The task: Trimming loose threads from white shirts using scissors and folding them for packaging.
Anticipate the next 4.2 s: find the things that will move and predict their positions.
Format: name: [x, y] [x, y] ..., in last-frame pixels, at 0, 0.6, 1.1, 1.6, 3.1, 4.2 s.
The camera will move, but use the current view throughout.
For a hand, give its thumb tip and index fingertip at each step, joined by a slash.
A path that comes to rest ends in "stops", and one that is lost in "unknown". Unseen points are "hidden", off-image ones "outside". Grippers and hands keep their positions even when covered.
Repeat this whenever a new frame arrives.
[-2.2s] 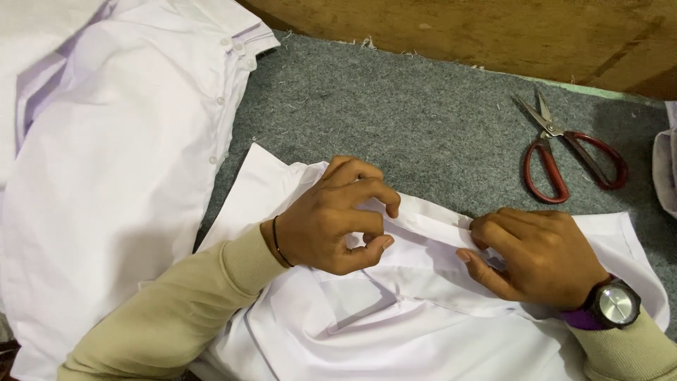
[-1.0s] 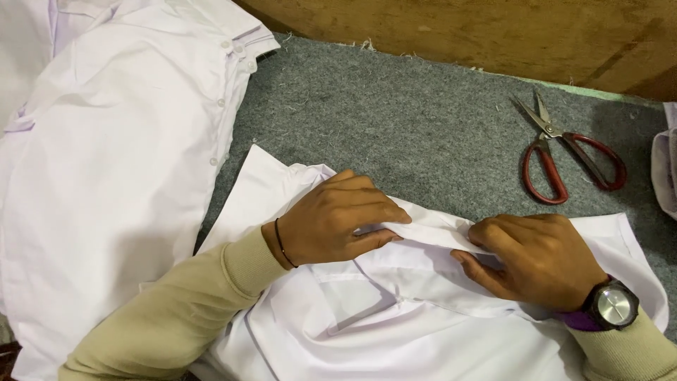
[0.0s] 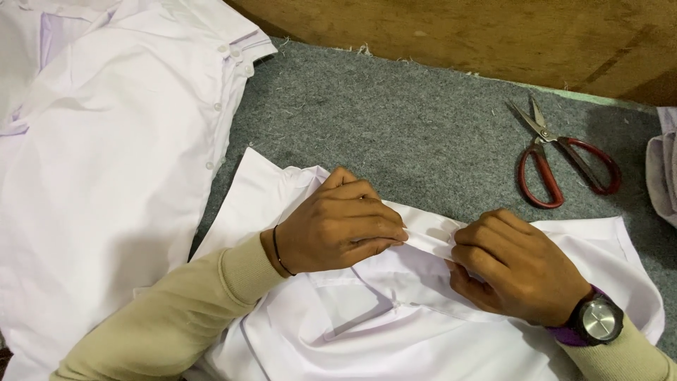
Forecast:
white shirt with blue collar label: [410, 306] [410, 306] [408, 307] [409, 307] [427, 293] [428, 291]
left hand: [400, 242]/[404, 235] [403, 244]/[406, 229] [399, 237]/[404, 233] [397, 228]/[400, 220] [321, 157]/[318, 159] [320, 168]/[327, 151]
right hand: [445, 266]/[456, 256] [448, 261]/[461, 254] [454, 256]/[459, 242] [458, 242]/[466, 236] [651, 216]/[638, 190] [635, 216]/[620, 193]

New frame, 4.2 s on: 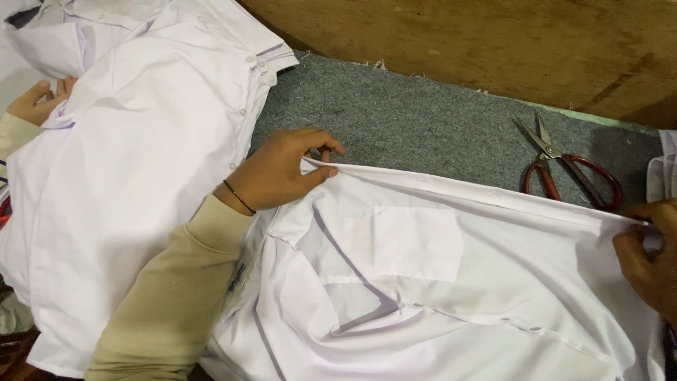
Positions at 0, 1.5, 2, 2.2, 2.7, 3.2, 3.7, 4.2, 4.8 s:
white shirt with blue collar label: [432, 293] [423, 297] [393, 292] [400, 300] [410, 327] [398, 313] [396, 312] [400, 313] [399, 318]
left hand: [335, 171]/[343, 156] [337, 166]/[341, 164] [292, 148]/[298, 140] [338, 157]/[349, 131] [473, 249]/[468, 262] [451, 243]/[453, 252] [449, 243]/[454, 254] [454, 247]/[419, 263] [462, 267]/[462, 267]
right hand: [635, 232]/[621, 209] [579, 250]/[571, 242] [525, 269]/[526, 255] [509, 263]/[512, 261] [511, 289]/[517, 291] [501, 282]/[496, 274] [488, 291]/[478, 273] [498, 285]/[496, 272] [500, 277]/[492, 270]

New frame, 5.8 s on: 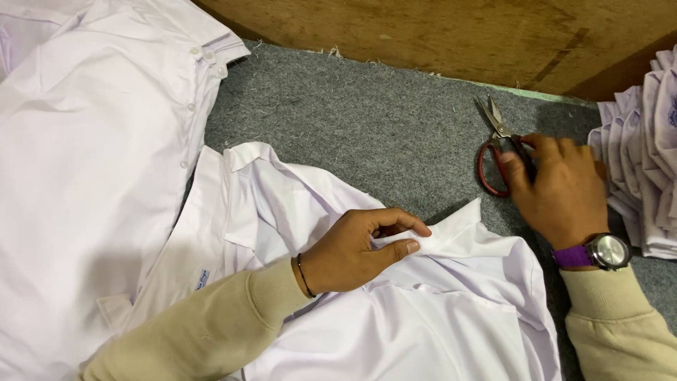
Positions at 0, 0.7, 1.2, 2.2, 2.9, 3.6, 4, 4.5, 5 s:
white shirt with blue collar label: [365, 296] [357, 288] [365, 280] stops
red-handled scissors: [512, 150] [517, 244] [502, 269] [505, 273] [502, 272] [496, 283] [492, 284] [488, 288] [486, 292]
left hand: [416, 245]/[426, 235] [414, 241]/[419, 226] [413, 236]/[416, 220] [413, 237]/[416, 222] [409, 237]/[414, 220] [409, 232]/[415, 222] [409, 230]/[414, 220] [407, 232]/[414, 220] [407, 232]/[413, 210]
right hand: [507, 157]/[528, 141] [553, 257]/[507, 213] [545, 278]/[465, 287] [550, 277]/[469, 284] [548, 275]/[464, 272] [527, 305]/[467, 278] [515, 309]/[463, 281] [508, 319]/[466, 299] [501, 319]/[462, 299]

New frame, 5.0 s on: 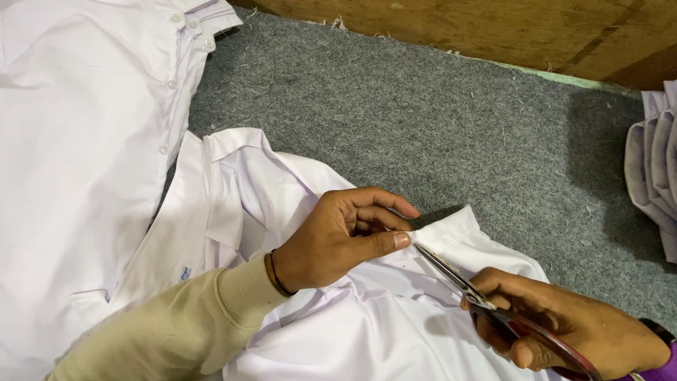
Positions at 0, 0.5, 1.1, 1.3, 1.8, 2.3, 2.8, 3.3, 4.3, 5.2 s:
red-handled scissors: [494, 313] [495, 313] [477, 310] [474, 313] [476, 315] [470, 316] [467, 320] [461, 325] [454, 325] [479, 316]
left hand: [407, 240]/[415, 215] [408, 242]/[411, 220] [405, 235]/[412, 209] [407, 239]/[418, 223] [407, 246]/[415, 226] [410, 260]/[422, 236] [409, 268]/[425, 244] [407, 272]/[424, 248] [404, 275]/[420, 252] [407, 261]/[417, 244]
right hand: [509, 348]/[465, 315] [524, 343]/[464, 311] [491, 325]/[450, 288] [483, 323]/[435, 320] [486, 326]/[439, 322] [479, 331]/[428, 326] [483, 334]/[430, 340] [470, 341]/[433, 351] [462, 350]/[429, 344] [458, 357]/[461, 306]

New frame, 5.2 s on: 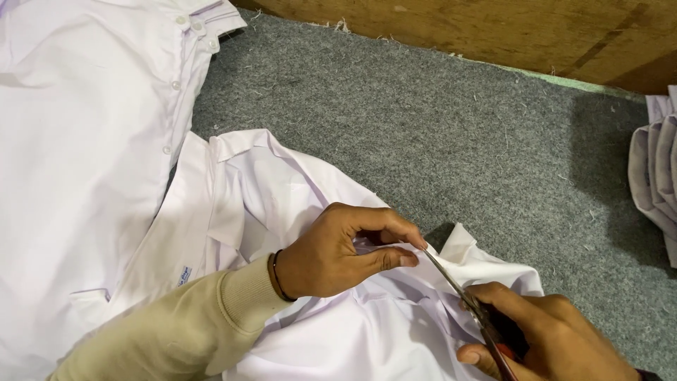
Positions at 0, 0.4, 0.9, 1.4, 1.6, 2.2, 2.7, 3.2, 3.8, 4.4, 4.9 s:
white shirt with blue collar label: [354, 297] [355, 295] [357, 294] [356, 295] [357, 297] [356, 298] [357, 301] [358, 302] [361, 296] [380, 285] [380, 285]
red-handled scissors: [482, 320] [491, 314] [488, 307] [478, 300] [473, 299] [463, 294] [458, 292] [457, 292] [480, 283] [544, 244] [575, 207]
left hand: [410, 263]/[421, 246] [409, 251]/[416, 248] [406, 242]/[412, 239] [410, 241]/[412, 243] [411, 244]/[414, 245] [413, 246]/[415, 250] [416, 250]/[417, 252] [415, 249]/[417, 251] [393, 212]/[398, 212] [286, 114]/[309, 78] [360, 169]/[364, 129]
right hand: [460, 361]/[464, 310] [471, 349]/[483, 295] [473, 320]/[489, 278] [462, 302]/[487, 264] [457, 300]/[483, 262] [446, 292]/[477, 259] [435, 291]/[470, 260] [433, 290]/[471, 260] [448, 294]/[485, 253] [519, 265]/[547, 218] [564, 232]/[607, 188]

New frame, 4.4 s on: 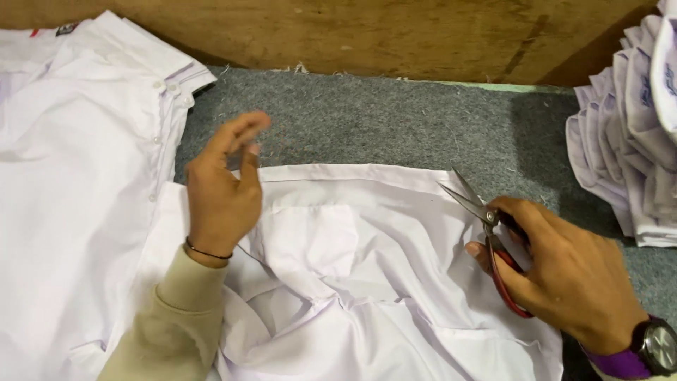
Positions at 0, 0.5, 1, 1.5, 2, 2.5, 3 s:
white shirt with blue collar label: [354, 291] [354, 291] [354, 291] [354, 299] [345, 302] stops
red-handled scissors: [499, 231] [523, 193] stops
left hand: [248, 149]/[262, 117] [322, 187]/[323, 152] [341, 201]/[341, 162] [350, 212]/[346, 204] [351, 229]/[355, 227] [358, 252]/[363, 240] [348, 228]/[345, 226]
right hand: [477, 252]/[495, 206] [514, 216]/[543, 172] [468, 217]/[469, 164] [469, 237]/[460, 232] [472, 243]/[466, 236] [477, 247]/[482, 238] [489, 245]/[499, 242]

